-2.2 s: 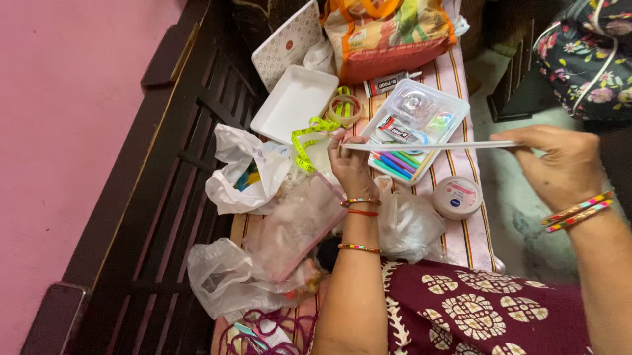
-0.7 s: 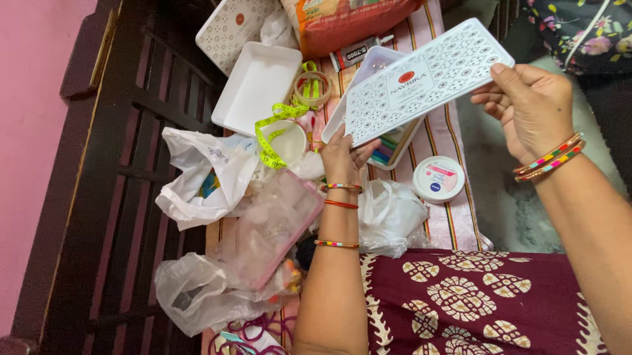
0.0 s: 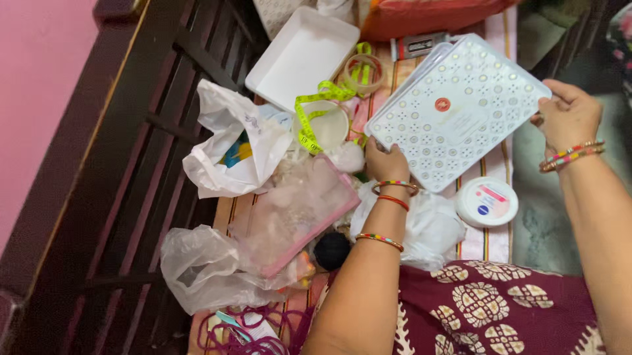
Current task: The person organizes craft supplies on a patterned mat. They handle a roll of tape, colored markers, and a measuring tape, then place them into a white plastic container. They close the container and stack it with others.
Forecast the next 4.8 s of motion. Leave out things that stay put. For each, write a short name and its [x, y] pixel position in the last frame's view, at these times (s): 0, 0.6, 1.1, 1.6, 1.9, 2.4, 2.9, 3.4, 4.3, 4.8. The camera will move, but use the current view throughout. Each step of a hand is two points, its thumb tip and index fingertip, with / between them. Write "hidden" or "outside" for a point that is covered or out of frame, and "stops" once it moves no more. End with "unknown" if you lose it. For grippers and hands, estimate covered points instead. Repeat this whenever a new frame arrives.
white patterned Navrika lid: [456, 111] [449, 106] [449, 118] [445, 122] [441, 124] [442, 126] [444, 125] [454, 132] [451, 126] [448, 118]
white plastic container of craft supplies: [439, 106] [439, 106] [439, 106] [436, 115] [433, 119] [430, 127] [432, 126] hidden hidden hidden
left hand: [395, 147]/[380, 135] [388, 142]/[371, 129] [386, 141]/[371, 131] [383, 135]/[370, 127] [377, 132]/[366, 126] [373, 135]/[366, 126] [374, 134]/[368, 125] [382, 136]/[373, 127] [406, 145]/[375, 129] [402, 141]/[375, 128]
right hand: [539, 99]/[542, 85] [534, 90]/[523, 80] [537, 86]/[524, 80] [533, 91]/[523, 83] [531, 95]/[522, 86] [530, 103]/[524, 92] [529, 105]/[521, 92] [544, 119]/[530, 103] [450, 182]/[442, 125] [406, 142]/[394, 118]

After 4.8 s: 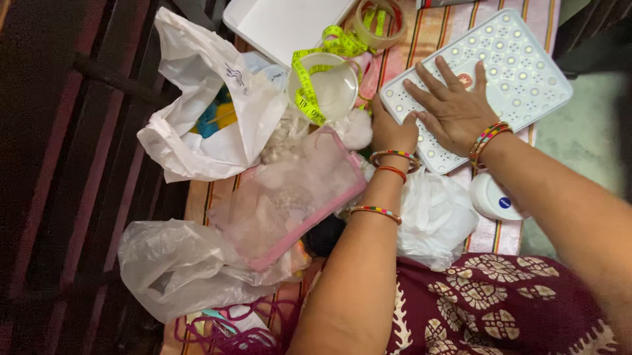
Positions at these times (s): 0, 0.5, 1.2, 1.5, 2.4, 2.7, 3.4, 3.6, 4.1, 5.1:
white patterned Navrika lid: [476, 91] [475, 92] [472, 99] [472, 96] [463, 75] [464, 77] [451, 82] [453, 82] [457, 79] [459, 80]
left hand: [412, 113]/[381, 93] [390, 106]/[379, 94] [390, 106]/[381, 95] [392, 106]/[378, 93] [400, 101]/[381, 90] [383, 100]/[376, 94] [455, 130]/[444, 133] [455, 130]/[444, 128] [462, 134]/[448, 129] [454, 127]/[445, 130]
right hand: [420, 116]/[409, 83] [416, 122]/[405, 88] [457, 81]/[486, 31] [490, 63]/[522, 26] [543, 51]/[534, 81] [528, 127]/[529, 127] [499, 132]/[499, 125] [497, 134]/[499, 125] [516, 130]/[519, 121] [506, 141]/[506, 128]

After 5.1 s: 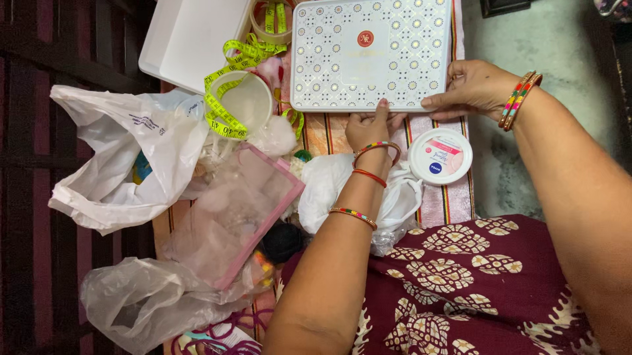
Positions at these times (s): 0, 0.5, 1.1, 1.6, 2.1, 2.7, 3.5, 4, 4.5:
white patterned Navrika lid: [370, 54] [366, 52] [365, 56] [366, 53] [366, 55] [371, 58] [356, 58] [363, 55] [367, 55]
left hand: [384, 100]/[378, 105] [382, 101]/[370, 95] [375, 104]/[369, 97] [373, 102]/[366, 98] [371, 105]/[368, 98] [363, 110]/[364, 109] [330, 99]/[316, 104] [325, 95]/[311, 90] [318, 98]/[309, 74]
right hand: [431, 101]/[432, 87] [424, 105]/[430, 86] [436, 72]/[439, 74] [425, 88]/[433, 79] [423, 86]/[433, 82] [437, 55]/[449, 60] [435, 57]/[437, 65] [433, 92]/[442, 95] [415, 79]/[424, 84]

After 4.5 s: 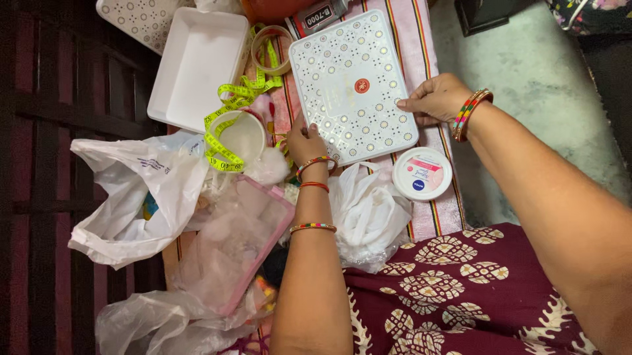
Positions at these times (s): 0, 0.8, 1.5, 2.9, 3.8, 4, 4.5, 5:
white patterned Navrika lid: [353, 88] [407, 82] [466, 75] [346, 102] [358, 100] [364, 95] [365, 106] [369, 108]
left hand: [315, 127]/[305, 107] [464, 190]/[465, 173] [472, 150]/[469, 137] [393, 156]/[388, 147] [369, 164]/[371, 155] [344, 158]/[345, 149] [371, 153]/[372, 151] [352, 156]/[358, 159]
right hand: [400, 104]/[410, 107] [551, 154]/[569, 148] [501, 121]/[507, 107] [386, 104]/[394, 109] [419, 75]/[429, 77] [427, 103]/[437, 108] [414, 95]/[422, 98] [423, 115]/[438, 120]

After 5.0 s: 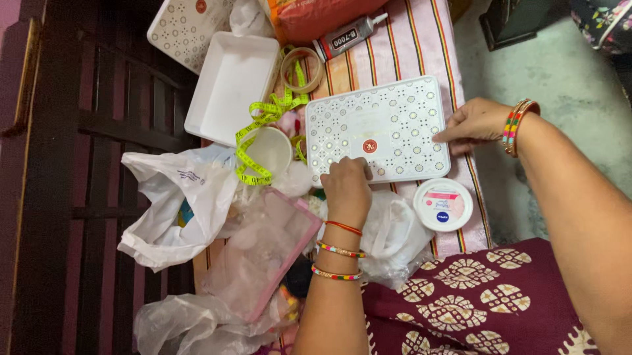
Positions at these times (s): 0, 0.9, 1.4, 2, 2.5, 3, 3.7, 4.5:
white patterned Navrika lid: [377, 132] [367, 136] [374, 118] [371, 121] [367, 120] [374, 118] stops
left hand: [363, 176]/[369, 179] [377, 174]/[380, 175] [378, 166]/[370, 162] [372, 161]/[359, 158] [345, 151]/[336, 153] [346, 146]/[336, 149] [382, 156]/[377, 153] [327, 148]/[326, 154]
right hand: [435, 132]/[451, 137] [427, 115]/[440, 114] [445, 78]/[450, 83] [439, 76]/[446, 81] [427, 87]/[422, 77] [428, 92]/[439, 77] [430, 88]/[449, 71] [436, 92]/[441, 81]

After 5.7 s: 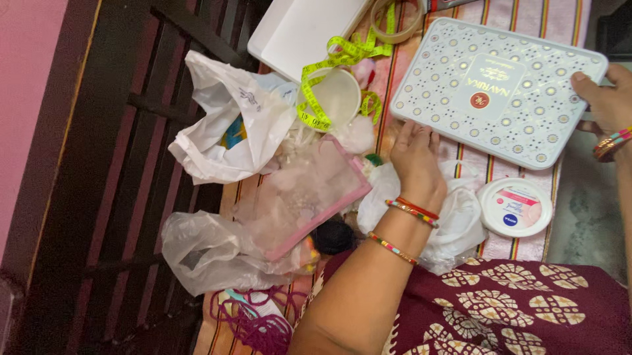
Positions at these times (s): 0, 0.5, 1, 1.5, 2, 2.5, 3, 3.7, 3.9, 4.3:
white patterned Navrika lid: [497, 92] [500, 90] [498, 93] [508, 96] [503, 94] [506, 89] [507, 103] [510, 88] [508, 86] [514, 83]
left hand: [423, 127]/[415, 116] [424, 122]/[407, 115] [412, 114]/[397, 117] [397, 101]/[399, 109] [424, 109]/[416, 116] [481, 125]/[466, 116] [429, 122]/[435, 121] [455, 132]/[453, 133] [449, 131]/[449, 133] [452, 132]/[444, 131]
right hand: [574, 79]/[581, 71] [575, 79]/[583, 69] [569, 79]/[567, 79] [580, 88]/[613, 72] [574, 80]/outside [581, 76]/[576, 79] [555, 133]/[585, 106] [477, 147]/[481, 132] [476, 147]/[478, 137] [473, 145]/[476, 135]

